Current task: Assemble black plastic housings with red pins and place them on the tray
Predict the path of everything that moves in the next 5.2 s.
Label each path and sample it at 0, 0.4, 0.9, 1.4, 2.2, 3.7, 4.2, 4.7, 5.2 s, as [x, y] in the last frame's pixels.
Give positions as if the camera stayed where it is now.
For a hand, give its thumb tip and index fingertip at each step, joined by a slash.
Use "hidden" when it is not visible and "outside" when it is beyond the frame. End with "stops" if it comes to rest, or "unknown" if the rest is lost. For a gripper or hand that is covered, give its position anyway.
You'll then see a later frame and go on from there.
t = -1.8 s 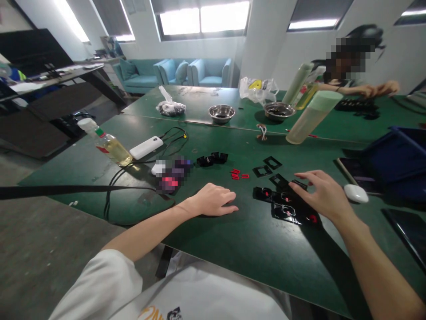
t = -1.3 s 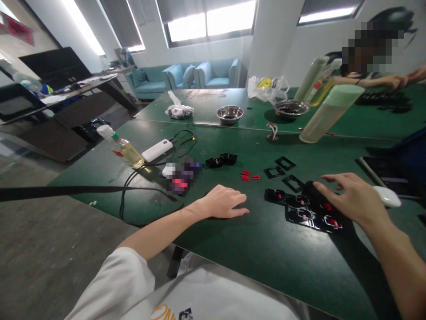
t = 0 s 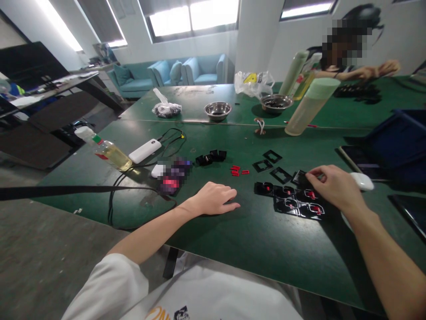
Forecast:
black rectangular plastic frame: [301, 179] [303, 174] [306, 170] [309, 166] [299, 172] [254, 200] [246, 206] [243, 205] [242, 205]
left hand: [239, 205]/[229, 200] [239, 205]/[229, 200] [239, 205]/[229, 200] [239, 206]/[229, 200] [239, 206]/[228, 200] [239, 207]/[228, 201] [241, 222]/[228, 203] [242, 221]/[232, 201] [237, 212]/[234, 199]
right hand: [306, 175]/[310, 178] [312, 171]/[315, 173] [316, 168]/[319, 170] [320, 166]/[321, 167] [313, 172]/[315, 172] [269, 196]/[265, 197] [261, 201]/[256, 203] [256, 204]/[254, 207] [255, 206]/[254, 209]

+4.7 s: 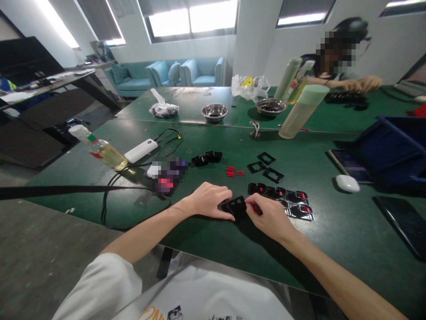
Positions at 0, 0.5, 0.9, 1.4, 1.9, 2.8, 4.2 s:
left hand: [236, 220]/[226, 201] [231, 212]/[228, 199] [230, 210]/[229, 199] [231, 210]/[231, 198] [231, 210]/[231, 198] [232, 210]/[233, 198] [234, 209]/[232, 196]
right hand: [250, 204]/[247, 207] [249, 206]/[247, 209] [243, 209]/[240, 198] stops

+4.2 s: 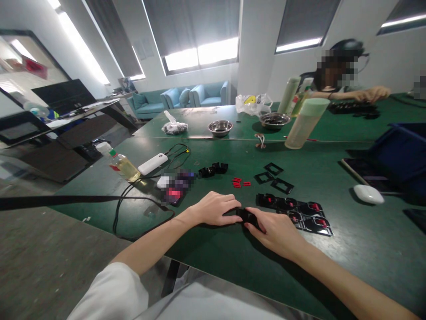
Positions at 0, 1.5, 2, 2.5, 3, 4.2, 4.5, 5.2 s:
black plastic housing: [210, 171] hidden hidden hidden hidden hidden hidden [215, 182]
left hand: [241, 221]/[239, 208] [222, 188]/[220, 173] [222, 187]/[218, 173] [222, 187]/[218, 174] [221, 188]/[218, 175] [221, 187]/[219, 173] [221, 187]/[219, 176] [219, 185]/[214, 176]

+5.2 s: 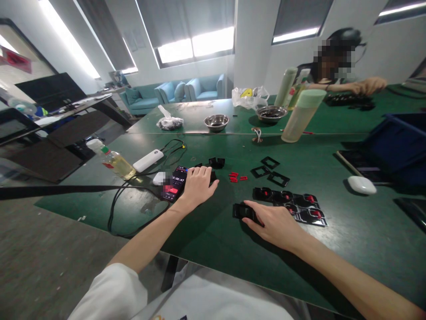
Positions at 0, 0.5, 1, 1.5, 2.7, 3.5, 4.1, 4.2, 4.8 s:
black plastic housing: [212, 177] [214, 179] [219, 184] [219, 187] [218, 185] [217, 185] [220, 187] [221, 188] [223, 193]
left hand: [216, 180]/[211, 171] [217, 180]/[214, 177] [221, 188]/[220, 181] [223, 192]/[222, 179] [217, 194]/[227, 186] [217, 194]/[224, 186] [219, 192]/[224, 186] [220, 193]/[225, 186] [222, 196]/[226, 188]

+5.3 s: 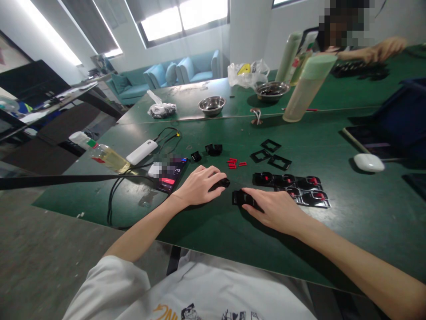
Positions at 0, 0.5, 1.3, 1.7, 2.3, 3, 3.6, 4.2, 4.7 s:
black plastic housing: [222, 183] [222, 185] [223, 187] [223, 187] [224, 191] stops
left hand: [223, 187]/[225, 178] [225, 189]/[225, 181] [229, 195]/[221, 182] [228, 192]/[221, 186] [225, 193]/[231, 185] [227, 194]/[230, 186] [229, 201]/[224, 186] [226, 196]/[227, 189] [228, 201]/[224, 189]

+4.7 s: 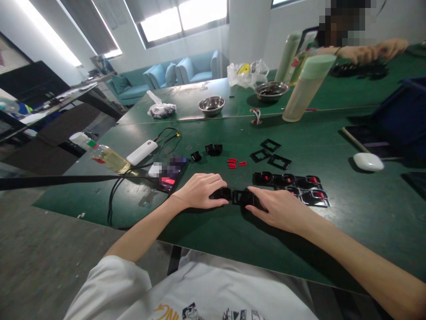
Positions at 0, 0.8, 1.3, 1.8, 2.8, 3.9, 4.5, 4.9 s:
black plastic housing: [223, 194] [224, 194] [224, 197] [225, 200] [226, 202] [224, 199] stops
left hand: [228, 201]/[224, 189] [226, 199]/[224, 191] [227, 202]/[227, 194] [230, 205]/[230, 196] [231, 208]/[231, 197] [237, 211]/[233, 192] stops

